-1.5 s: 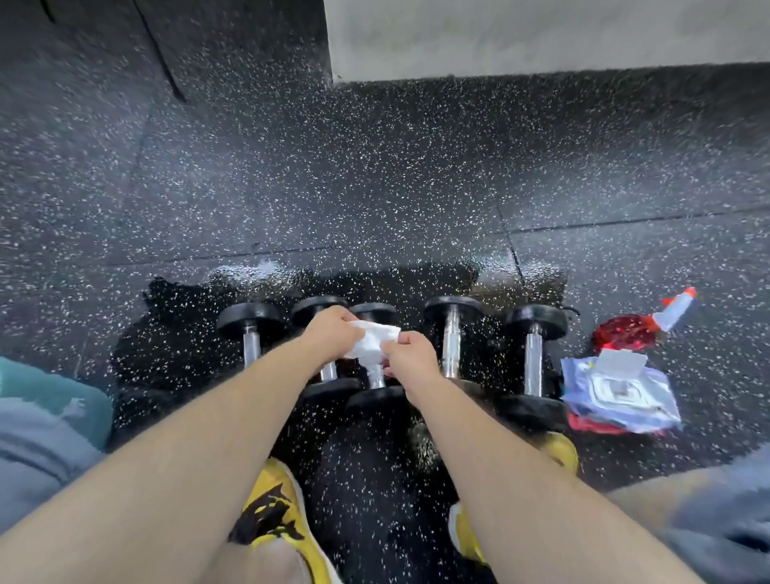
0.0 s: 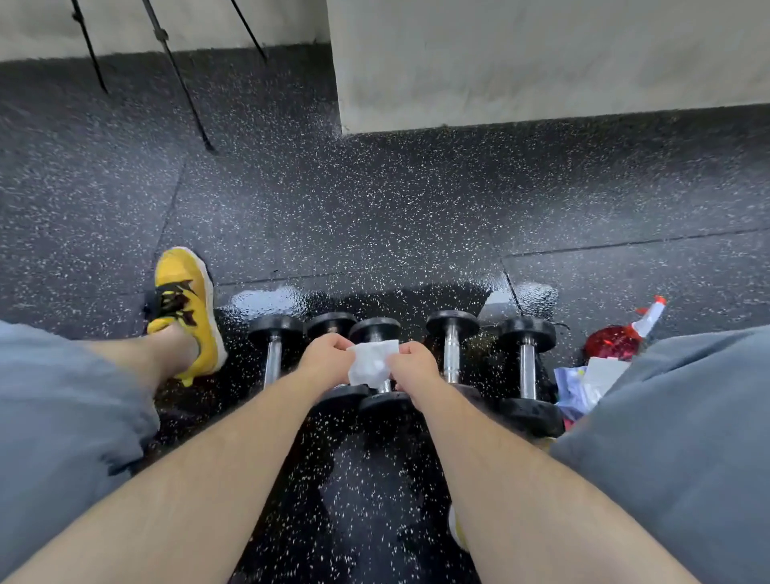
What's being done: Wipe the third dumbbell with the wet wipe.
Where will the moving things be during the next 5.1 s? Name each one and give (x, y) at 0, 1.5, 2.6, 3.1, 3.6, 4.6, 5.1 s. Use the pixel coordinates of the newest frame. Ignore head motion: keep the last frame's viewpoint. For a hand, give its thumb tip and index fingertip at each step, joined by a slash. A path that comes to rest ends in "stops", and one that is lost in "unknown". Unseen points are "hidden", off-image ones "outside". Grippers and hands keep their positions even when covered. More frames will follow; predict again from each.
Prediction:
white wet wipe: (373, 362) (368, 349) (377, 344) (379, 342) (376, 340) (374, 357) (373, 355)
left hand: (347, 356)/(354, 354) (373, 318)/(380, 321) (387, 320)/(390, 319) (391, 321)/(391, 318) (392, 320)/(392, 319) (386, 322)/(387, 320) (381, 321)/(381, 322)
right hand: (395, 368)/(388, 357) (381, 342)/(378, 354) (388, 338)/(387, 340) (392, 336)/(390, 342) (378, 341)/(390, 339) (378, 348)/(384, 352) (376, 347)/(385, 352)

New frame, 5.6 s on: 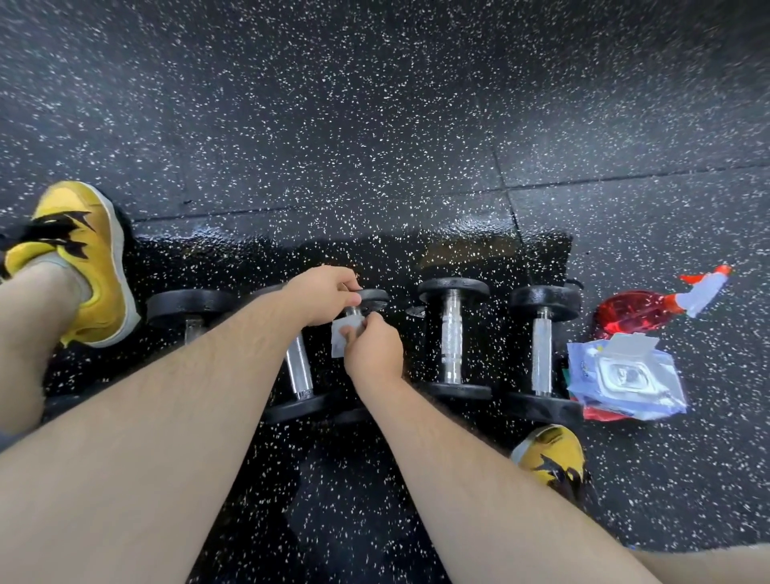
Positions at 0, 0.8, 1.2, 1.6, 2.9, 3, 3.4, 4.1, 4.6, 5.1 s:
white wet wipe: (343, 335) (339, 332) (341, 334) (343, 329) (340, 329) (349, 338) (348, 343) (344, 358) (357, 344) (356, 360)
right hand: (348, 324)/(360, 331) (353, 331)/(361, 328) (347, 323)/(360, 340) (351, 317)/(352, 329) (351, 319)/(355, 333) (352, 326)/(357, 340) (358, 336)/(355, 344) (354, 359)/(342, 362) (370, 330)/(359, 333) (366, 345)/(364, 347)

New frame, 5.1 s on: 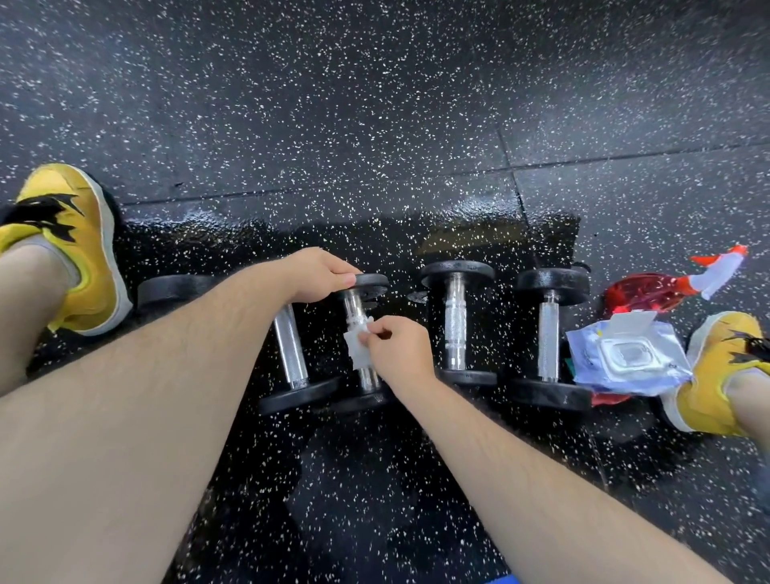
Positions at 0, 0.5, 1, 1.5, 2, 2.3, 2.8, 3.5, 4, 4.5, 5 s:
white wet wipe: (357, 347) (360, 342) (348, 350) (364, 342) (368, 359) (356, 359) (361, 344) (373, 347) (373, 355) (370, 368) (354, 370)
left hand: (351, 276)/(365, 274) (361, 277)/(376, 275) (362, 275)/(378, 275) (362, 274)/(373, 278) (361, 273)/(373, 278) (361, 273)/(374, 283) (363, 272)/(378, 278) (364, 273)/(378, 280) (364, 273)/(380, 282) (367, 271)/(382, 275) (368, 273)/(379, 274)
right hand: (367, 331)/(365, 333) (371, 333)/(373, 346) (353, 344)/(356, 346) (378, 331)/(378, 340) (378, 345)/(381, 354) (362, 345)/(366, 356) (372, 327)/(372, 332) (387, 341)/(383, 341) (385, 342)/(385, 344) (380, 349)/(387, 355) (366, 363)/(374, 359)

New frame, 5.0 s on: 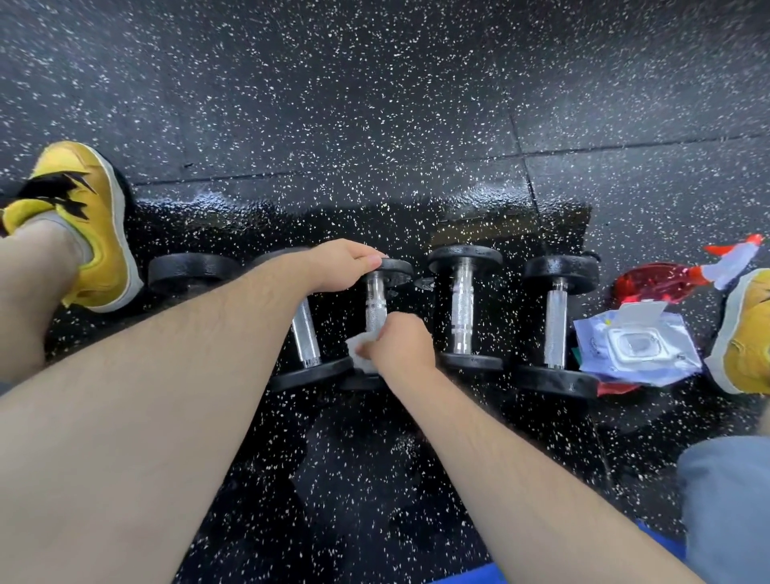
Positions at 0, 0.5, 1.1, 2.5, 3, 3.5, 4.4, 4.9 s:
white wet wipe: (360, 352) (378, 359) (369, 329) (369, 308) (363, 305) (360, 307) (366, 311) (355, 303)
small black dumbbell with chrome handle: (375, 323) (378, 323) (379, 323) (375, 340) stops
left hand: (376, 255)/(387, 257) (378, 255)/(389, 257) (388, 256)/(388, 257) (370, 283)/(380, 278) (365, 282)/(376, 276) (364, 282)/(373, 277) (369, 279)/(378, 276) (372, 281)/(379, 275)
right hand: (372, 346)/(380, 342) (383, 358)/(395, 349) (372, 326)/(394, 315) (371, 301)/(383, 310) (375, 306)/(368, 321) (362, 336)/(350, 328) (384, 303)/(382, 308) (368, 312)/(355, 316)

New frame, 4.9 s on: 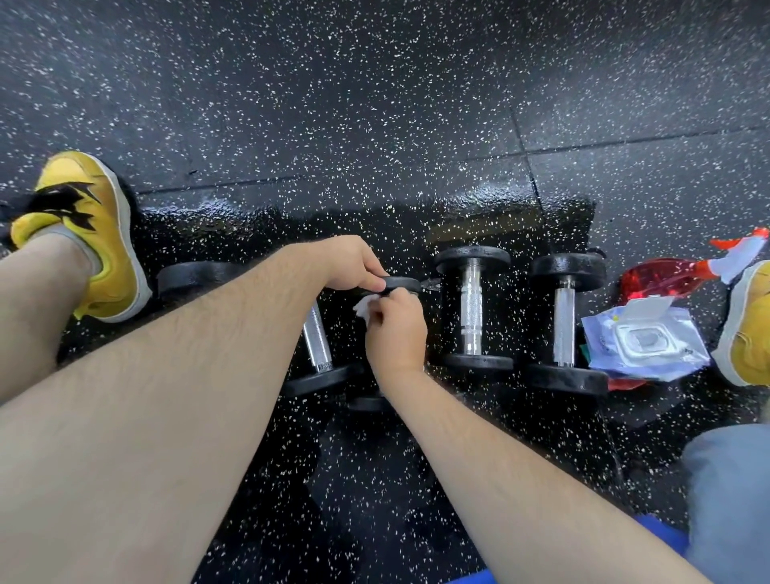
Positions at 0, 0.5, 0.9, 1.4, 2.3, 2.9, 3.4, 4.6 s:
white wet wipe: (365, 307) (366, 338) (367, 336) (376, 334) (391, 333) (370, 334) (371, 361) (380, 355)
right hand: (378, 316)/(365, 320) (380, 341)/(368, 343) (388, 336)/(367, 336) (395, 331)/(375, 330) (398, 343)/(391, 325) (386, 328)/(382, 336) (372, 343)/(371, 339) (393, 358)/(384, 362)

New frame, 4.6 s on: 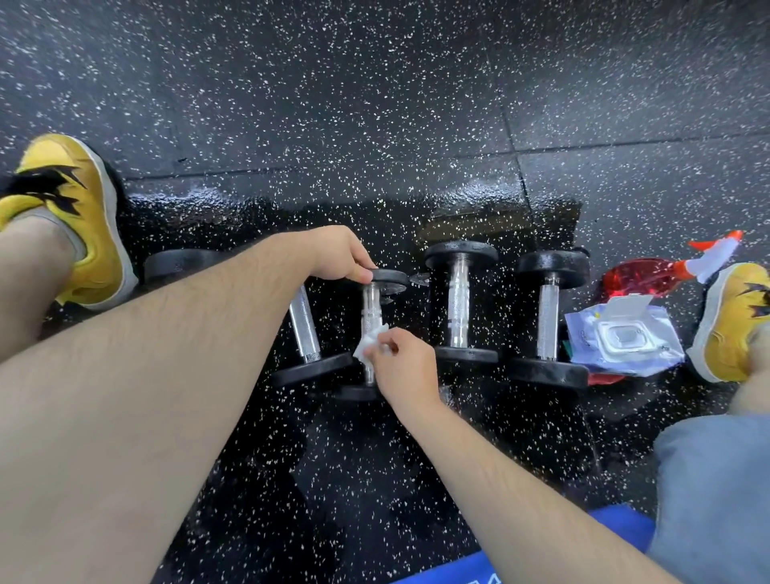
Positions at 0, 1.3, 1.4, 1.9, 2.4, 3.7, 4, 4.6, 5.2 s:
white wet wipe: (368, 346) (365, 354) (368, 347) (379, 361) (363, 366) (361, 368) (361, 364) (367, 352) (364, 339)
right hand: (380, 349)/(372, 353) (374, 350)/(368, 350) (381, 342)/(375, 348) (388, 355)/(390, 357) (366, 360)/(362, 359) (369, 367)/(366, 366) (371, 369)/(367, 374) (375, 349)/(383, 356) (371, 326)/(389, 317)

